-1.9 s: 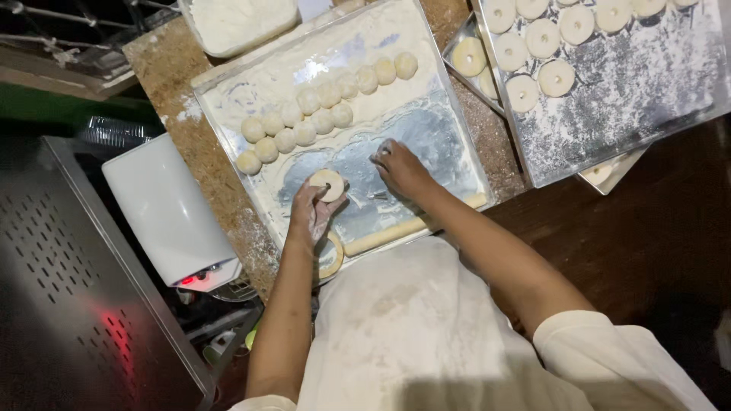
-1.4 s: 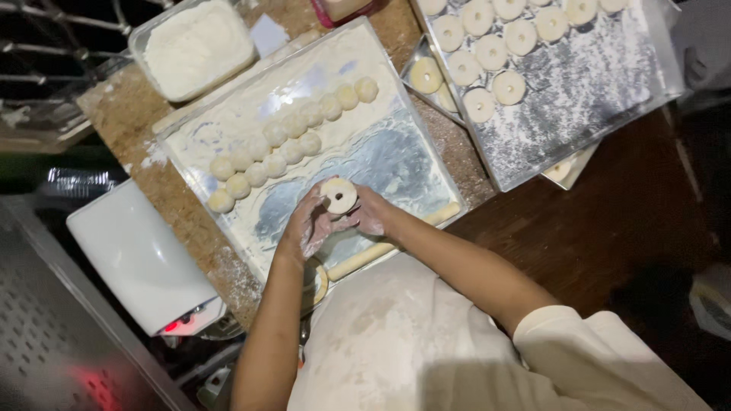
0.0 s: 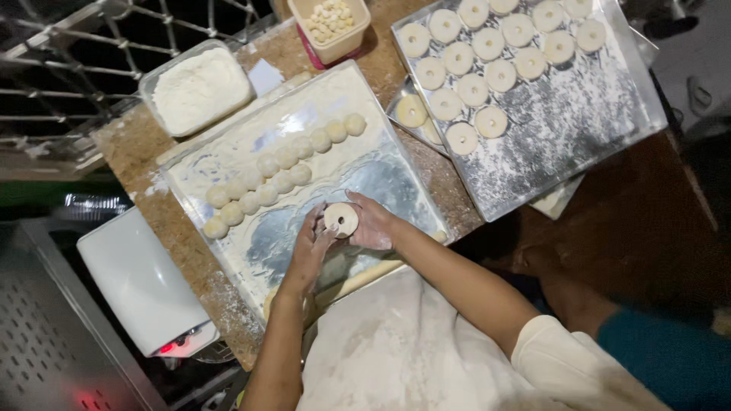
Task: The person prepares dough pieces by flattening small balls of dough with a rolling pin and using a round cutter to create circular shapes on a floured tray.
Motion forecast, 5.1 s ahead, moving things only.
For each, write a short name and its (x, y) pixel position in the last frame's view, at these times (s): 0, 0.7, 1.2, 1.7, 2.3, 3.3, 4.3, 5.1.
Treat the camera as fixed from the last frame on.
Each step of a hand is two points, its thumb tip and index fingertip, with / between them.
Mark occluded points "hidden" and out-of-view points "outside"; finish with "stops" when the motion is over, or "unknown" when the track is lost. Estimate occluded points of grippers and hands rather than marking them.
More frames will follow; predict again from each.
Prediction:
dough ring with centre hole: (340, 219) (515, 105) (514, 106) (520, 110) stops
round dough piece: (217, 195) (217, 195) (217, 195) (208, 199) (197, 203) (250, 151) (257, 147) (301, 233)
round dough piece: (235, 187) (235, 187) (235, 187) hidden hidden (306, 108) (288, 130) (341, 202)
left hand: (333, 230)/(321, 208) (332, 250)/(319, 234) (324, 246)/(312, 231) (232, 199)/(217, 188) (205, 198)/(195, 197) (251, 157)/(248, 144) (258, 154)/(255, 138) (309, 239)/(296, 221)
right hand: (347, 199)/(329, 211) (514, 110)/(546, 104) (509, 120)/(518, 102) (353, 172)/(350, 158) (239, 209)/(229, 198) (317, 125)/(306, 116) (292, 141)/(283, 128) (343, 225)/(334, 198)

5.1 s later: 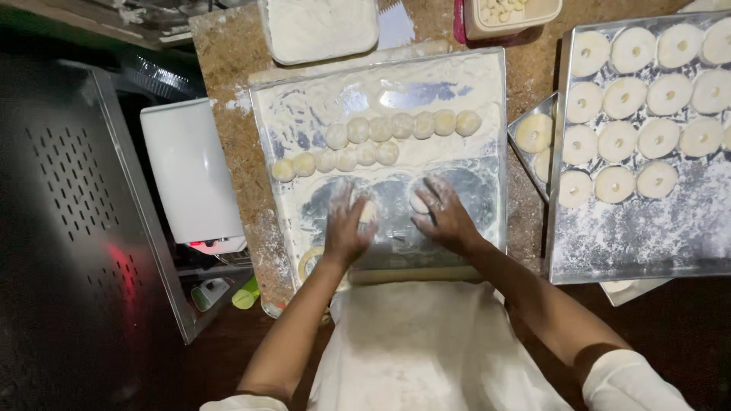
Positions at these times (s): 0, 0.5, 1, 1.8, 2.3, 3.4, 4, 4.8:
round dough piece: (367, 210) (365, 212) (365, 212) (365, 212) (365, 212) (364, 223) (355, 221) (355, 221)
round dough piece: (421, 201) (424, 203) (424, 203) (449, 206) (445, 219) (445, 219) (442, 217) (436, 215)
round dough piece: (336, 136) (322, 126) (340, 116) (406, 201) (404, 222) (395, 223) (400, 228) (399, 216)
left hand: (377, 229)/(371, 203) (341, 147)/(323, 129) (346, 130)/(340, 115) (409, 240)/(420, 220) (354, 259)/(354, 241) (364, 243)/(370, 217) (400, 256)/(407, 225) (396, 236)/(405, 212)
right hand: (413, 225)/(417, 195) (450, 200)/(465, 178) (448, 197)/(462, 176) (443, 229)/(440, 211) (359, 266)/(355, 256) (398, 244)/(394, 227) (437, 231)/(437, 210) (435, 233)/(432, 210)

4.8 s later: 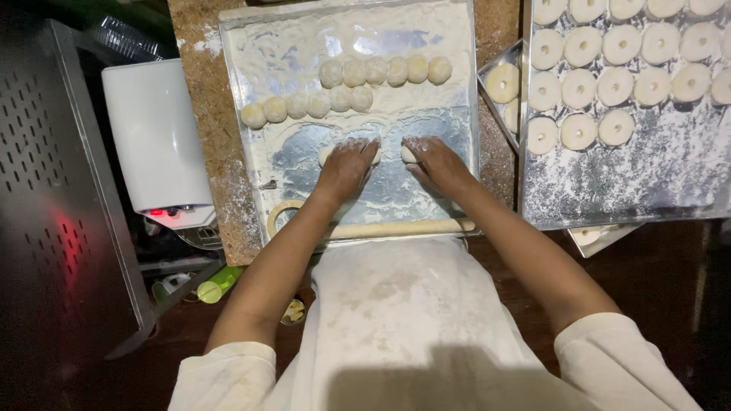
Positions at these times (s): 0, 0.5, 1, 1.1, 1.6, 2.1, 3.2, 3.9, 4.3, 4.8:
left hand: (369, 173)/(379, 148) (373, 172)/(383, 146) (335, 183)/(334, 145) (334, 179)/(338, 147) (337, 181)/(342, 152) (332, 179)/(338, 151) (331, 178)/(340, 153) (327, 195)/(307, 160) (336, 193)/(330, 156) (339, 185)/(334, 149)
right hand: (409, 172)/(406, 149) (412, 169)/(405, 146) (417, 171)/(412, 149) (417, 171)/(411, 148) (417, 172)/(409, 149) (419, 170)/(410, 148) (423, 170)/(413, 147) (442, 191)/(448, 187) (435, 247)/(434, 231) (442, 245)/(437, 233)

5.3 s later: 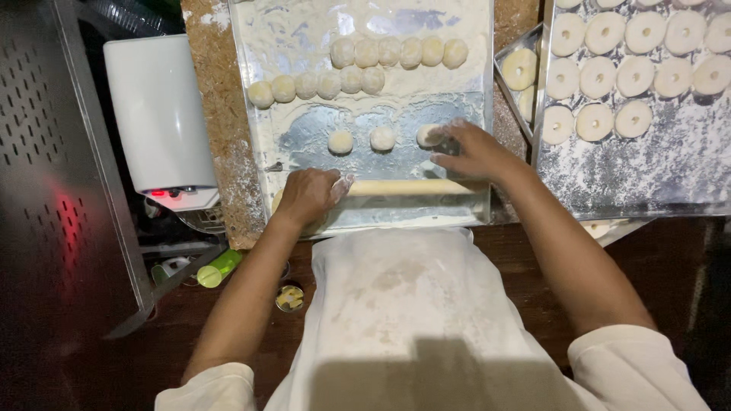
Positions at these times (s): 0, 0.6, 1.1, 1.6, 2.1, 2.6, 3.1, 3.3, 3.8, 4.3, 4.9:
wooden rolling pin: (397, 187) (381, 202) (387, 204) (392, 202) (392, 156) (393, 138) (388, 125) (387, 108) (393, 107) (397, 119) (394, 205)
left hand: (347, 190)/(334, 193) (356, 202)/(342, 205) (356, 205)/(340, 210) (360, 203)/(343, 207) (341, 164)/(333, 170) (344, 135)/(333, 139) (358, 135)/(342, 98) (362, 120)/(343, 81) (379, 131)/(341, 86) (385, 136)/(347, 90) (348, 145)/(351, 117)
right hand: (437, 172)/(437, 146) (406, 166)/(401, 135) (425, 165)/(418, 134) (428, 160)/(423, 136) (440, 144)/(447, 137) (443, 127)/(455, 143) (417, 127)/(431, 93) (412, 112)/(433, 80) (415, 136)/(439, 94) (416, 141)/(452, 102) (387, 151)/(384, 132)

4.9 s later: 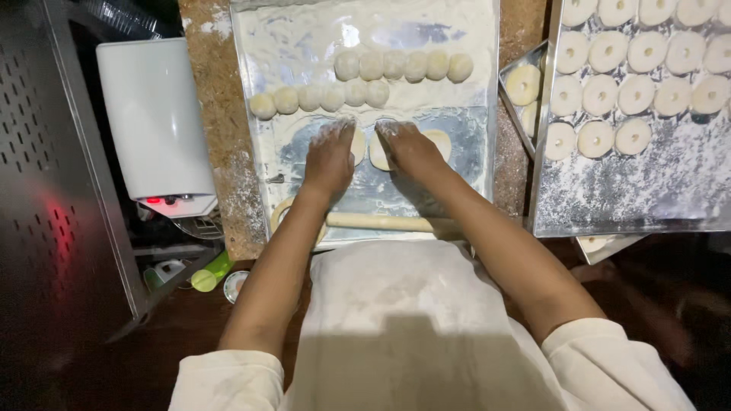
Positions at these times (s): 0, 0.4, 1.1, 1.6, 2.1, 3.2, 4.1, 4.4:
wooden rolling pin: (388, 223) (388, 223) (388, 223) (388, 223) (417, 226) (428, 230) (404, 151) (410, 119)
round dough piece: (353, 145) (343, 155) stops
round dough piece: (435, 145) (435, 145) (432, 162) (443, 154) (443, 155) (436, 150) stops
left hand: (351, 159)/(355, 130) (337, 165)/(332, 159) (388, 182)/(400, 158) (385, 202)/(394, 183) (363, 234)/(369, 220) (373, 238)/(381, 221) (375, 179)/(360, 135) (383, 131)/(347, 81)
right hand: (391, 165)/(388, 146) (389, 165)/(390, 148) (445, 171)/(450, 158) (452, 164)/(457, 152) (453, 199)/(458, 178) (444, 184)/(432, 161) (443, 150)/(455, 121) (440, 110)/(477, 69)

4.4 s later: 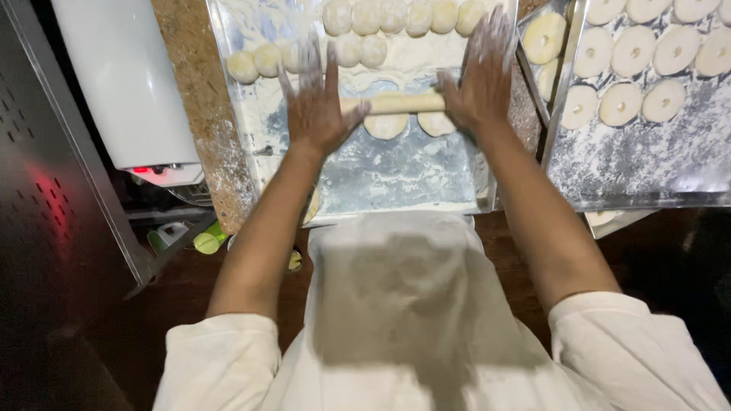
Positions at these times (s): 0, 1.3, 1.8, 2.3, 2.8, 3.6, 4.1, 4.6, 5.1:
wooden rolling pin: (400, 104) (401, 215) (402, 215) (399, 206) (401, 203) (397, 214) (399, 206) (395, 219) (399, 204)
round yellow ring cutter: (296, 202) (335, 131) (327, 149) (320, 144) (316, 138) (325, 146) (326, 136) (318, 148) (310, 130)
round dough piece: (331, 131) (331, 131) (329, 151) (319, 144) (315, 139) (328, 151) (330, 138) (322, 149) (312, 129)
left hand: (376, 107)/(333, 49) (361, 166)/(333, 118) (353, 183)/(312, 143) (354, 175)/(300, 137) (354, 165)/(293, 130) (351, 178)/(308, 140) (361, 166)/(306, 128) (347, 175)/(297, 142) (347, 157)/(280, 127)
right hand: (441, 78)/(485, 28) (444, 204)/(452, 211) (445, 203)/(456, 213) (448, 199)/(457, 206) (444, 204)/(458, 210) (445, 208)/(454, 208) (445, 203)/(457, 206) (444, 218)/(452, 218) (448, 206)/(459, 204)

